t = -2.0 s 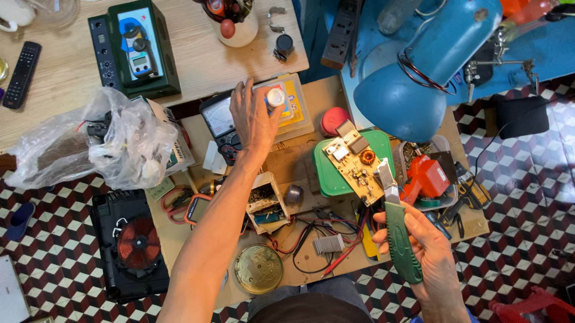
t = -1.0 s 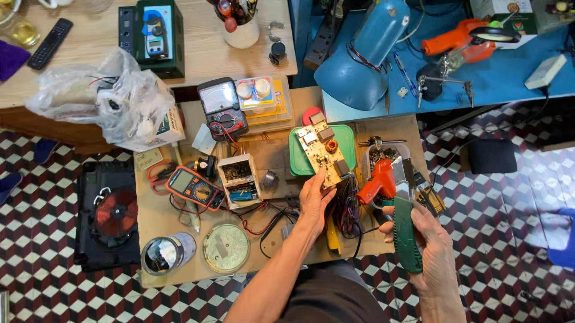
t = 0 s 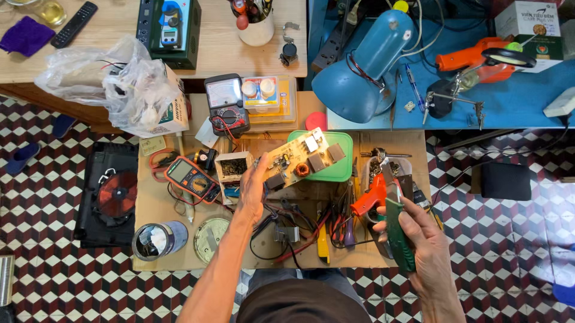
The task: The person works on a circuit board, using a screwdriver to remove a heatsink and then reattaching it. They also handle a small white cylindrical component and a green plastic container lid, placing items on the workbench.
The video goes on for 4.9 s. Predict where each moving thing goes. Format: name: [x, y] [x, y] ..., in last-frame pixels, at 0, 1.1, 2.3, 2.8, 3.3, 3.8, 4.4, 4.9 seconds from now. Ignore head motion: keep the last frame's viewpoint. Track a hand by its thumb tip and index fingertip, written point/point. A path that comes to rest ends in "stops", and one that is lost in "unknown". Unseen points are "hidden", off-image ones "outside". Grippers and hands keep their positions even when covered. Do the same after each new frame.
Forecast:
yellow circuit board: [301, 160] [305, 175] stops
green utility knife: [396, 220] [372, 177] [365, 177] [363, 175] [364, 178] [364, 178] [367, 183] [368, 181]
left hand: [265, 157]/[276, 157] [291, 152]/[288, 163] stops
right hand: [406, 216]/[395, 199] [379, 188]/[372, 170] [374, 189]/[365, 171] [371, 186]/[363, 168] [371, 190]/[364, 172] [368, 188]/[362, 170] [369, 194]/[366, 174] [371, 192]/[368, 173]

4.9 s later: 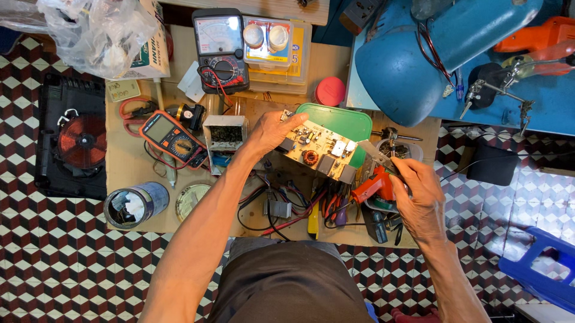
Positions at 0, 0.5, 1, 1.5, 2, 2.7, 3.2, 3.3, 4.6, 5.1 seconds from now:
green utility knife: [392, 168] [385, 171] [385, 171] [385, 171] [384, 173] [384, 168] [384, 167] [384, 166] [382, 167] [381, 173]
right hand: [393, 180]/[395, 158] [385, 183]/[386, 162] [384, 182]/[385, 161] [384, 183]/[385, 161] [388, 187]/[389, 165] [385, 181]/[385, 159] [387, 179]/[385, 158] [387, 178]/[386, 157] [382, 180]/[384, 158] [383, 189]/[383, 167]

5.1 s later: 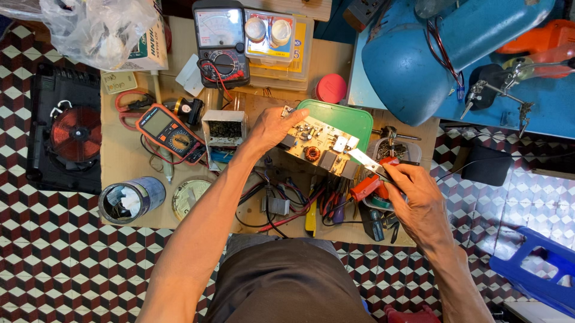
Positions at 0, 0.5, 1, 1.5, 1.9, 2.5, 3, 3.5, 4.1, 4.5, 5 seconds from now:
yellow circuit board: [320, 144] [323, 145] [324, 142] [333, 139] [325, 133] stops
green utility knife: [384, 172] [405, 173] [391, 168] [390, 182] [346, 153] [346, 170] [354, 134] [355, 146] [346, 153] [346, 161] [351, 165]
small white paste jar: [280, 31] [280, 31] [280, 31] [280, 31] [280, 31] [286, 36] [318, 72] [320, 100] [322, 115] stops
left hand: [305, 112]/[298, 124] [306, 115]/[297, 126] [306, 113]/[294, 123] [314, 109]/[300, 112] [317, 107]/[295, 87] [291, 54]/[284, 25] [320, 91]/[315, 57] [329, 117]/[317, 90] [330, 133]/[325, 100] stops
right hand: [385, 188]/[386, 166] [403, 185]/[406, 166] [390, 179]/[391, 160] [405, 171]/[381, 164] [360, 141]/[343, 126] [357, 161]/[351, 147] [344, 152]/[358, 117] [350, 165]/[357, 128] [348, 175]/[347, 135] [341, 178]/[345, 139] [347, 184]/[350, 144]

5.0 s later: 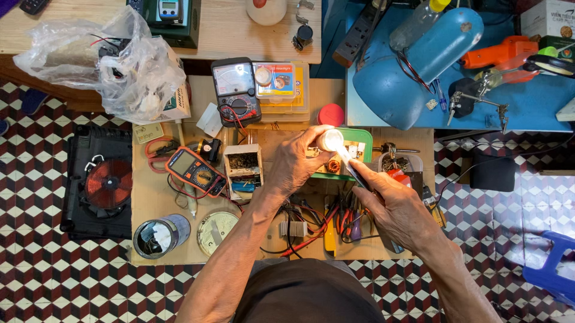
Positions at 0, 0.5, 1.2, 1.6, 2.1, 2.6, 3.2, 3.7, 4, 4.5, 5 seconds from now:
green utility knife: [358, 177] [373, 186] [384, 200] [361, 180] [369, 181] [396, 182] [401, 221] [399, 212] [386, 208] [402, 201] [518, 144]
small white paste jar: [330, 140] [332, 135] [341, 152] [338, 151] [338, 148] [342, 148] [344, 155] [348, 156] [347, 159] [303, 136] [308, 172]
left hand: [335, 153]/[330, 126] [339, 148]/[331, 123] [347, 166]/[337, 143] [344, 165]/[336, 142] [343, 161]/[334, 139] [348, 162]/[343, 138] [345, 164]/[349, 160] [348, 171]/[350, 156] [350, 175]/[346, 154] [308, 150]/[307, 134] [314, 183]/[306, 166]
right hand: [357, 193]/[353, 160] [372, 203]/[370, 173] [398, 181]/[368, 169] [357, 192]/[359, 161] [366, 194]/[364, 166] [389, 194]/[399, 167] [391, 193]/[383, 174] [411, 188]/[378, 177] [391, 186]/[372, 173] [393, 206]/[392, 185] [518, 127]/[518, 125]

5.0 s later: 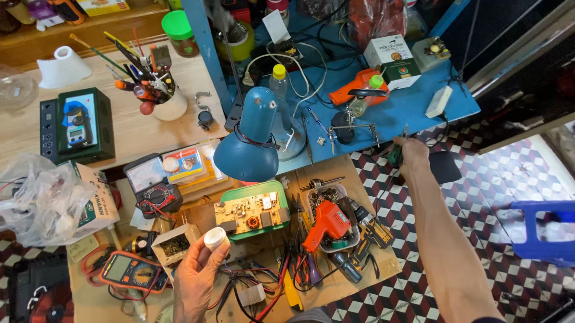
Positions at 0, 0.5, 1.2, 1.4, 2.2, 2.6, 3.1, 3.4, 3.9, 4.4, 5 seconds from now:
green utility knife: [395, 154] [392, 109] stops
small white paste jar: [215, 239] [185, 243] [119, 234] [119, 225] [194, 237] [235, 242] [239, 237] [226, 224] [239, 222] [241, 227] [247, 231]
small white jar lid: [171, 164] [171, 164] [182, 166] [171, 187] [211, 231] [246, 233] [251, 229] [235, 218] [244, 221] [254, 222] [243, 237]
left hand: [222, 247]/[217, 232] [193, 248]/[184, 238] [126, 237]/[116, 230] [126, 232]/[115, 222] [200, 247]/[184, 228] [241, 261]/[228, 231] [242, 253]/[233, 233] [219, 232]/[226, 218] [225, 218]/[243, 219] [230, 224]/[243, 220] [234, 230]/[248, 225]

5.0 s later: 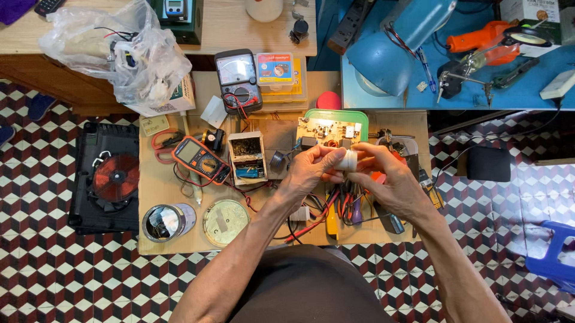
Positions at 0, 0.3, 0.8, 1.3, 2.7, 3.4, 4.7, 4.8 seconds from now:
small white paste jar: [344, 160] [347, 165] [342, 156] [343, 158] outside [329, 12] hidden hidden
small white jar lid: [353, 161] [356, 164] [349, 156] [350, 157] outside hidden hidden hidden
left hand: [338, 154]/[341, 155] [339, 157]/[342, 157] [336, 151]/[339, 153] [333, 150]/[338, 153] [306, 104]/[302, 103] [283, 117]/[274, 119] [257, 145]/[269, 152] [258, 149]/[268, 152]
right hand: [363, 166]/[359, 150] [364, 154]/[359, 153] [359, 162]/[352, 149] [354, 153]/[348, 155] outside [334, 10]/outside unknown

